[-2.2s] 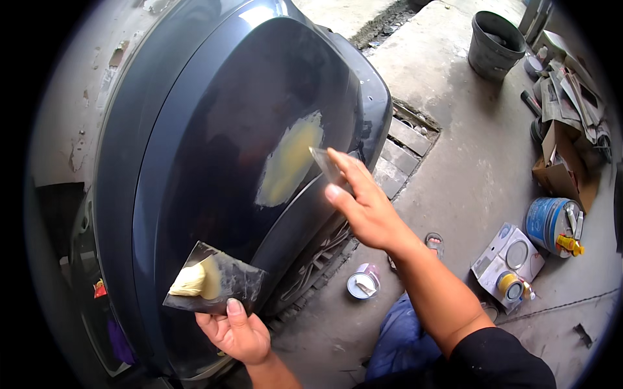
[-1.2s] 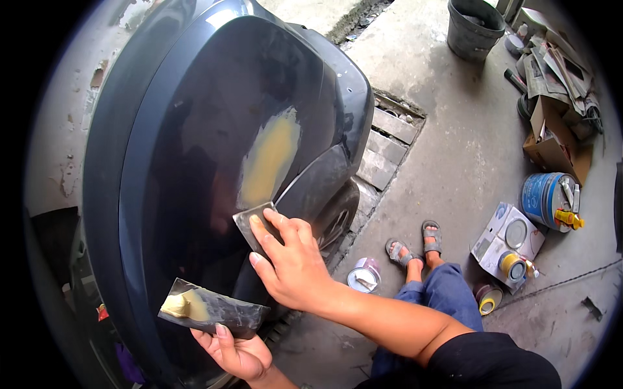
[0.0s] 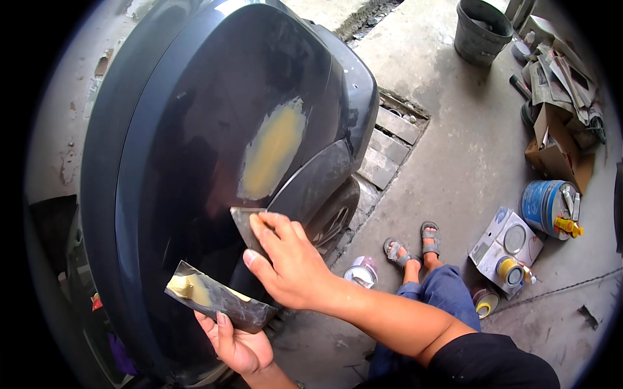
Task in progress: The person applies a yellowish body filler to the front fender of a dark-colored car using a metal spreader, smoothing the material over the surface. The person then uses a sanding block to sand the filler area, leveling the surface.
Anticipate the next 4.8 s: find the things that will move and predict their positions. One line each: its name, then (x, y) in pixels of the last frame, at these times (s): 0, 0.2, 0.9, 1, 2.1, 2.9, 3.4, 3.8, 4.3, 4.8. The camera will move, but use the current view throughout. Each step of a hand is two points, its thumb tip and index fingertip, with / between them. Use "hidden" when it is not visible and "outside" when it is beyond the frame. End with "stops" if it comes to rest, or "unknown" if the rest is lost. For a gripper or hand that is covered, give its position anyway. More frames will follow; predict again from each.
metal filler spreader: (220, 299) (220, 288) (226, 308) (224, 307) (223, 300) (235, 293) (260, 301) (225, 355) (320, 387) (413, 377)
metal filler spreader: (249, 229) (254, 294) (266, 166) (260, 190) (273, 178) (330, 201) (376, 311) (362, 289) (416, 375) outside
left hand: (222, 317)/(198, 291) (233, 310)/(210, 280) (230, 323)/(206, 299) (228, 323)/(205, 298) (227, 316)/(205, 294) (238, 311)/(212, 284) (258, 319)/(245, 289) (232, 376)/(210, 339) outside/(326, 387) (385, 386)/(369, 339)
right hand: (252, 256)/(257, 217) (293, 327)/(258, 289) (265, 198)/(267, 157) (257, 221)/(258, 179) (273, 207)/(277, 169) (344, 228)/(336, 193) (385, 314)/(362, 297) (378, 300)/(358, 253) (431, 383)/(436, 330) unknown

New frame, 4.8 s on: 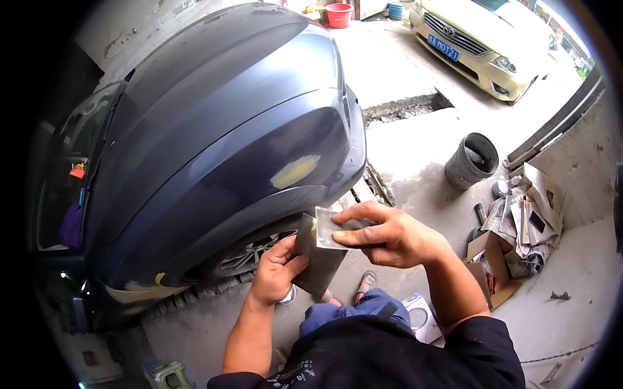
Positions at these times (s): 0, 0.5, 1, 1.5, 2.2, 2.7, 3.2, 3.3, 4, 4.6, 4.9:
metal filler spreader: (315, 261) (276, 257) (256, 279) (262, 282) (221, 350) (195, 363) (184, 377) (183, 379) (157, 374) (133, 340) (132, 339)
metal filler spreader: (336, 230) (340, 232) (335, 258) (335, 231) (253, 285) (216, 296) (188, 323) (185, 329) (164, 349) (151, 326) (156, 337)
left hand: (305, 258)/(309, 234) (270, 264)/(270, 247) (250, 284)/(250, 273) (259, 290)/(254, 278) (223, 359)/(215, 350) (196, 369)/(192, 363) (186, 381)/(183, 378) (185, 382)/(182, 379) (157, 376)/(155, 372) (133, 344)/(131, 337) (131, 340)/(131, 335)
right hand: (374, 246)/(338, 238) (342, 248)/(339, 225) (335, 270)/(336, 248) (339, 242)/(333, 226) (254, 298)/(252, 279) (217, 300)/(222, 293) (190, 329)/(191, 319) (188, 335)/(188, 325) (165, 349)/(163, 343) (154, 330)/(149, 315) (157, 342)/(154, 327)

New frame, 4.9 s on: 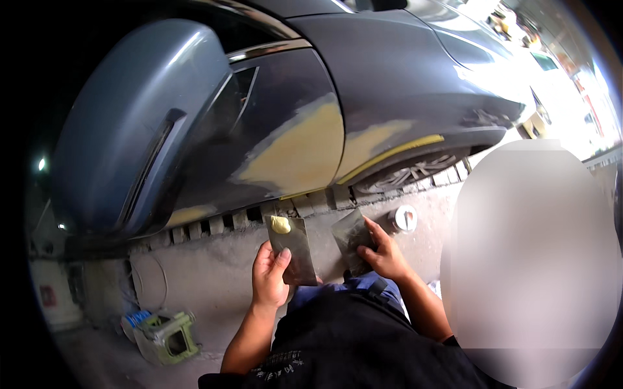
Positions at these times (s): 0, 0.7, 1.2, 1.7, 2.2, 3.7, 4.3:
metal filler spreader: (291, 250) (344, 278) (314, 286) (316, 296) (335, 311) (347, 310) (334, 297)
metal filler spreader: (354, 241) (336, 339) (351, 301) (341, 314) (375, 311) (368, 323) (379, 312)
left hand: (287, 252)/(289, 240) (336, 289)/(363, 277) (309, 287)/(308, 260) (304, 310)/(316, 288) (311, 307)/(332, 301) (336, 307)/(345, 291) (329, 297)/(331, 279)
right hand: (360, 250)/(364, 218) (342, 341)/(335, 320) (364, 307)/(362, 280) (340, 319)/(362, 295) (374, 317)/(403, 294) (380, 299)/(380, 294) (379, 316)/(388, 304)

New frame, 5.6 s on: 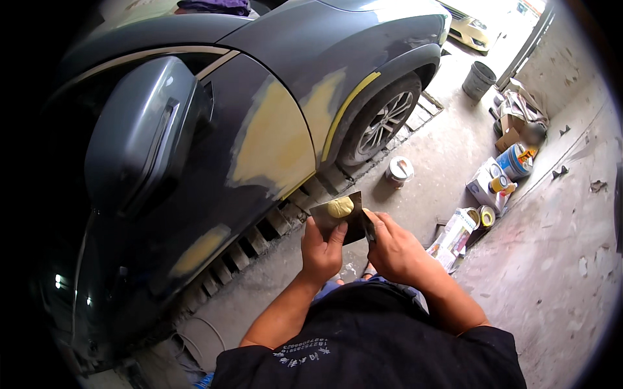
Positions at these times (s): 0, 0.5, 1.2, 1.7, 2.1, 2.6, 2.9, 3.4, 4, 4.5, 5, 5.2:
metal filler spreader: (339, 219) (316, 200) (330, 221) (340, 233) (345, 221) (341, 192) (351, 195) (333, 185) (393, 175) (457, 171) (460, 142) (459, 116)
metal filler spreader: (369, 231) (391, 227) (383, 208) (363, 215) (382, 223) (377, 234) (378, 233) (357, 244) (428, 219) (472, 207) (472, 176) (469, 152)
left hand: (343, 226)/(334, 208) (314, 207)/(299, 180) (349, 236)/(362, 224) (337, 234)/(345, 215) (337, 229)/(341, 208) (341, 221)/(344, 202) (346, 230)/(352, 215) (336, 220)/(334, 204) (388, 207)/(394, 187) (449, 189)/(457, 166) (457, 170)/(465, 149) (459, 146)/(464, 121)
right hand: (373, 243)/(366, 212) (392, 226)/(395, 204) (386, 214)/(394, 194) (388, 229)/(373, 225) (398, 222)/(387, 210) (380, 234)/(388, 205) (372, 223)/(377, 198) (359, 234)/(353, 216) (433, 205)/(430, 186) (474, 204)/(474, 185) (478, 168)/(474, 155) (475, 145)/(476, 137)

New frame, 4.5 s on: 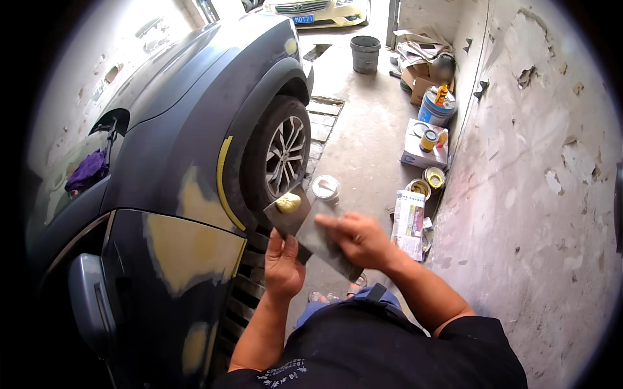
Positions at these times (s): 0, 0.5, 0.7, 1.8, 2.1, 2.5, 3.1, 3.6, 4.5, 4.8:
metal filler spreader: (290, 219) (293, 176) (287, 146) (364, 154) (366, 188) (360, 224) (363, 226) (380, 191) (371, 91) (366, 104)
metal filler spreader: (329, 241) (319, 205) (309, 180) (443, 148) (438, 173) (425, 194) (429, 206) (425, 187) (416, 119) (392, 120)
left hand: (290, 241)/(287, 214) (306, 206)/(300, 181) (301, 177)/(293, 147) (361, 152)/(364, 149) (363, 187)/(366, 185) (359, 221)/(359, 221) (360, 223)/(361, 223) (378, 191)/(377, 189) (372, 94)/(367, 90) (358, 106)/(355, 100)
right hand: (333, 234)/(318, 219) (323, 192)/(314, 181) (312, 166)/(314, 154) (444, 149)/(445, 144) (439, 178)/(438, 171) (426, 201)/(424, 196) (428, 213)/(427, 207) (424, 190)/(427, 185) (415, 122)/(413, 118) (397, 119)/(399, 119)

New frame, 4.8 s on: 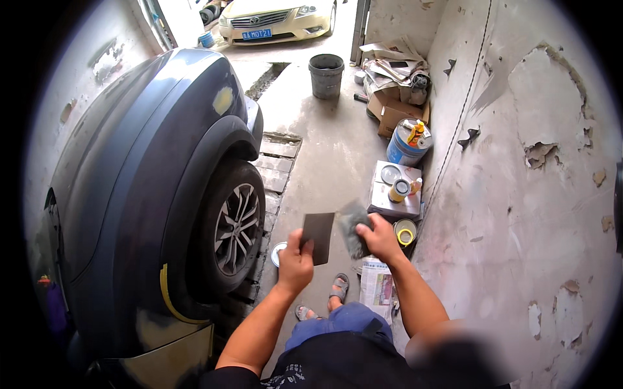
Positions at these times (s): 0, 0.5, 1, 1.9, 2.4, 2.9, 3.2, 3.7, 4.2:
metal filler spreader: (316, 237) (253, 283) (255, 302) (220, 319) (191, 355) (186, 363) (183, 365) (187, 364) (205, 360)
metal filler spreader: (354, 230) (317, 291) (261, 297) (267, 324) (257, 366) (237, 372) (230, 368) (247, 378) (234, 357)
left hand: (306, 241)/(301, 231) (245, 273)/(259, 262) (235, 284)/(258, 281) (224, 323)/(191, 318) (193, 366)/(177, 348) (195, 380)/(175, 365) (192, 382)/(174, 362) (194, 376)/(175, 358) (204, 372)/(191, 350)
right hand: (360, 232)/(363, 225) (323, 295)/(318, 266) (262, 298)/(252, 288) (259, 317)/(245, 303) (255, 362)/(239, 355) (234, 370)/(216, 364) (230, 366)/(210, 359) (243, 369)/(224, 370) (235, 353)/(214, 354)

